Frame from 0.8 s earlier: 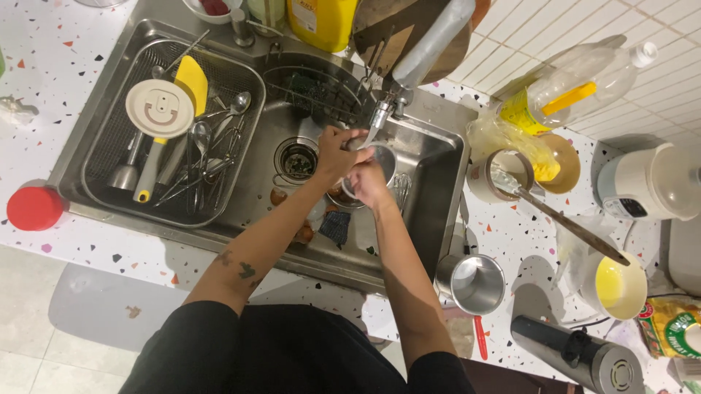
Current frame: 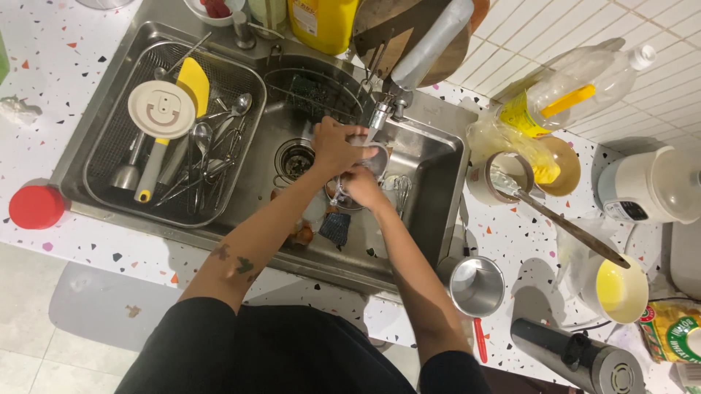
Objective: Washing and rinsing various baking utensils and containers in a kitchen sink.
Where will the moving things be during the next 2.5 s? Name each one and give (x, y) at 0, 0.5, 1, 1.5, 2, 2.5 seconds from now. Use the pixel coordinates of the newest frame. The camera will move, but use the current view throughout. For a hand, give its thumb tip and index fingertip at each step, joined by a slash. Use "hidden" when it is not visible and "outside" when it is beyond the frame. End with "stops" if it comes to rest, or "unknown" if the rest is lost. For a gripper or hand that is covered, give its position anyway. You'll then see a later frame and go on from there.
small round aluminium cake tin: (366, 165) (365, 162) (355, 168) (360, 165) (355, 161) (329, 159)
left hand: (376, 157)/(364, 138) (352, 144)/(352, 135) (354, 129)/(349, 160) (349, 166)/(343, 129) (345, 161)/(346, 122) (324, 185)/(353, 174)
right hand: (343, 180)/(340, 179) (391, 152)/(374, 142) (370, 157)/(363, 160) (358, 164)/(355, 163) (355, 169)/(353, 159) (408, 96)/(401, 95)

